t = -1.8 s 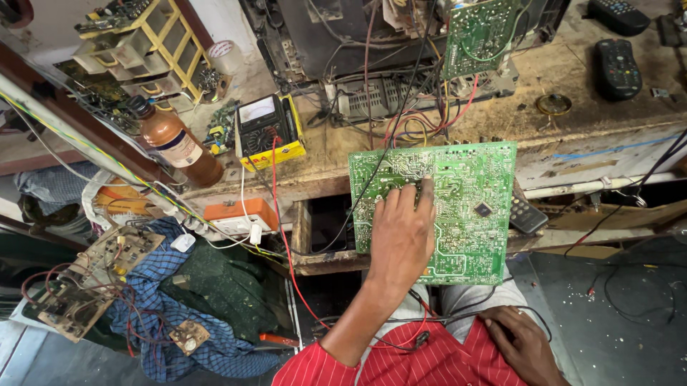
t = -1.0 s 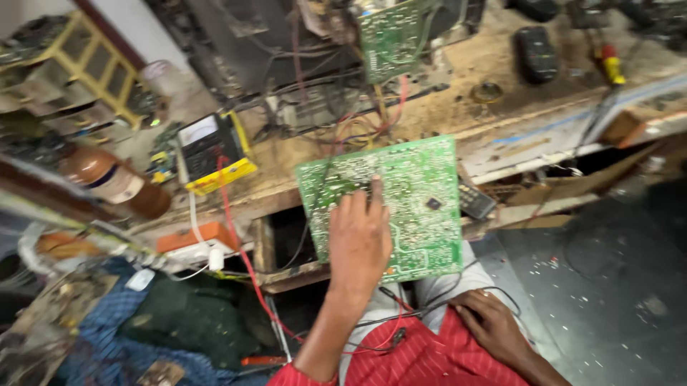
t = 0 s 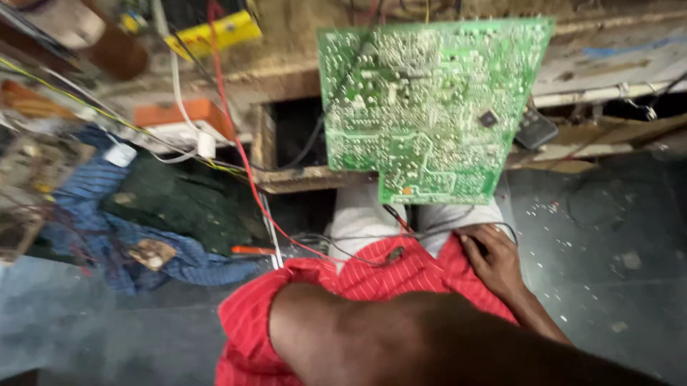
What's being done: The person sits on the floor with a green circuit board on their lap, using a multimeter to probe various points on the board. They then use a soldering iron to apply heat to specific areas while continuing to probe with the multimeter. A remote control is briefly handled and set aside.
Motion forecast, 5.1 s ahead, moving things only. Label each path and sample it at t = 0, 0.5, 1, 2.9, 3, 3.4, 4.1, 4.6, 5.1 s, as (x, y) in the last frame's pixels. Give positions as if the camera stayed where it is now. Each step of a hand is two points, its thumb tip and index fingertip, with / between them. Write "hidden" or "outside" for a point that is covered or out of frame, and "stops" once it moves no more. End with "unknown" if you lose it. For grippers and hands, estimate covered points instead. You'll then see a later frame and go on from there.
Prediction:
black-handled soldering iron: hidden hidden hidden outside outside (655, 89) (638, 92) (676, 95) (645, 93)
right hand: (463, 238)/(460, 231) (465, 236)/(461, 229) (470, 243)/(466, 235) outside outside (683, 124)/outside (669, 107)/(656, 98) outside (676, 109)/(657, 107)

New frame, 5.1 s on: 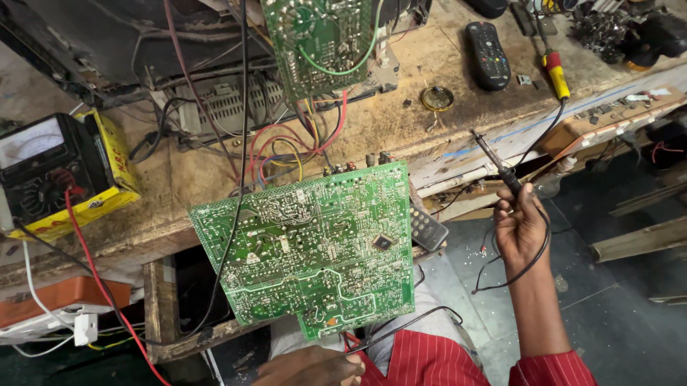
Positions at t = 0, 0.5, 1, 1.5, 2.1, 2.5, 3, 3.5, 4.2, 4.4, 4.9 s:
black-handled soldering iron: (505, 173) (510, 166) (520, 109) (495, 97) (513, 185) (443, 198) (414, 200) (410, 202) (411, 206) (420, 194) hidden
left hand: (332, 358)/(341, 357) (346, 373)/(351, 362) (347, 364)/(349, 354) (332, 321)/(329, 311) (326, 293)/(321, 282) (316, 298)/(311, 287) (305, 302)/(298, 292) (303, 304)/(297, 293) (300, 306)/(292, 296) (298, 326)/(288, 313) (317, 385)/(328, 364)
right hand: (531, 183)/(518, 182) (550, 173)/(531, 170) (561, 116)/(552, 118) (522, 101)/(514, 111) (548, 199)/(528, 199) (503, 204)/(486, 207) (470, 201)/(455, 203) (466, 201)/(450, 203) (465, 217)/(458, 206) (468, 215)/(459, 211) (477, 223)/(463, 226)

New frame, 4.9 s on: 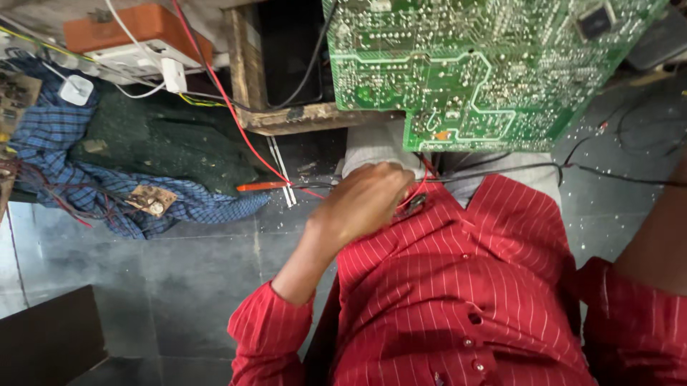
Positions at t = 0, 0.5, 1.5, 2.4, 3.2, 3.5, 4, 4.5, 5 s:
red multimeter probe: (426, 165) (428, 168) (429, 173) (457, 35) outside outside outside (475, 13) (462, 5)
left hand: (396, 196)/(412, 181) (412, 168)/(417, 166) (406, 198)/(404, 181) (437, 98)/(467, 80) (460, 4)/outside outside outside (445, 71)/outside (412, 68)/outside

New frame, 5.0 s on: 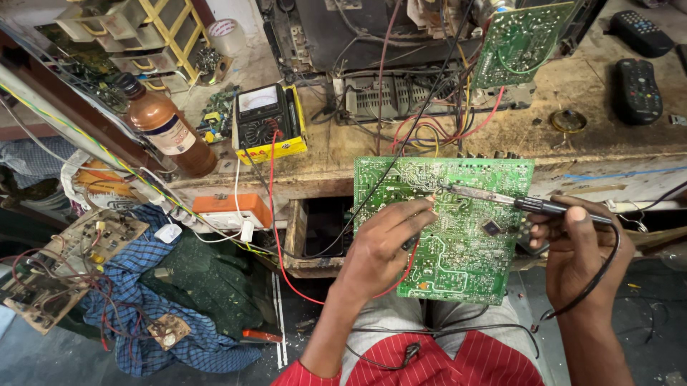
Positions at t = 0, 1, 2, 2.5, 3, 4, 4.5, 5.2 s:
red multimeter probe: (422, 219) (415, 215) (414, 213) (412, 210) (411, 209) (398, 223) (396, 236) (393, 241)
left hand: (400, 244)/(432, 214) (403, 235)/(427, 208) (403, 231)/(425, 205) (399, 230)/(422, 205) (396, 228)/(422, 205) (391, 239)/(408, 215) (394, 252)/(407, 227) (393, 255)/(402, 231)
right hand: (577, 212)/(557, 203) (579, 216)/(561, 207) (581, 206)/(567, 198) (579, 211)/(566, 207) (584, 212)/(568, 207) (577, 216)/(562, 208) (581, 222)/(570, 216) (566, 223)/(563, 214)

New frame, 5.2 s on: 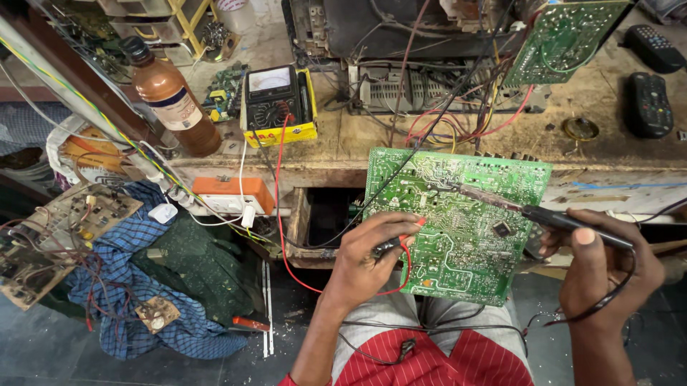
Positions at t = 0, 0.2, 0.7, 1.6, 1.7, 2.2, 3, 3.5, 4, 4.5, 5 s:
black-handled soldering iron: (531, 212) (530, 214) (530, 216) (531, 224) (534, 223) (526, 218) (547, 219) (553, 221) (550, 221) (549, 222) (545, 225)
red multimeter probe: (404, 236) (406, 236) (406, 237) (405, 237) (407, 237) (412, 230) (411, 225) (417, 226) (421, 226) (412, 224) (414, 234)
left hand: (402, 250)/(414, 227) (403, 252)/(417, 229) (404, 251)/(418, 229) (406, 250)/(417, 229) (407, 251)/(418, 229) (416, 240)/(422, 217) (416, 235)/(417, 212) (418, 236)/(421, 215) (423, 237)/(426, 214) (416, 235)/(416, 214) (428, 226)/(426, 215)
right hand: (583, 228)/(578, 220) (579, 231)/(575, 221) (578, 233)/(575, 222) (578, 243)/(578, 231) (582, 241)/(581, 230) (570, 236)/(574, 224) (609, 231)/(603, 229) (621, 236)/(611, 236) (615, 234)/(605, 234) (616, 236)/(605, 235) (609, 238)/(598, 237)

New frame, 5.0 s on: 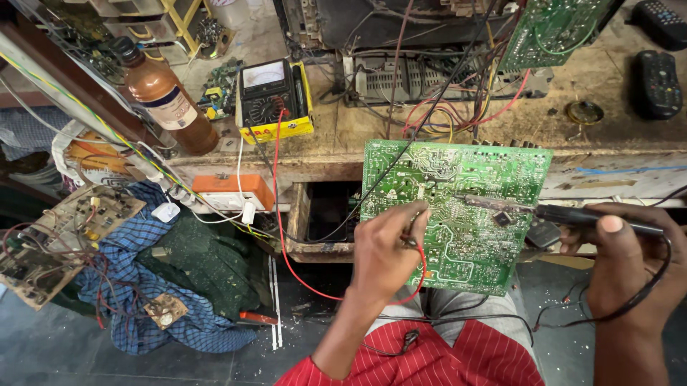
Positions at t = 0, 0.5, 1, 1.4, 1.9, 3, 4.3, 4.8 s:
black-handled soldering iron: (545, 212) (549, 214) (560, 210) (608, 196) (625, 190) outside (599, 217) (534, 223)
red multimeter probe: (412, 225) (426, 223) (406, 219) (314, 145) (301, 181) (334, 233) (331, 225) (330, 225)
left hand: (426, 217)/(424, 206) (428, 212)/(431, 197) (413, 193)/(410, 187) (317, 145)/(314, 134) (319, 149)/(314, 142) (333, 232)/(342, 206) (327, 224)/(343, 197) (328, 219)/(344, 198)
right hand: (610, 224)/(599, 223) (616, 230)/(608, 225) (615, 224)/(600, 217) (670, 223)/(643, 218) (682, 199)/(660, 202) outside (659, 237)/(642, 229) (579, 239)/(575, 224)

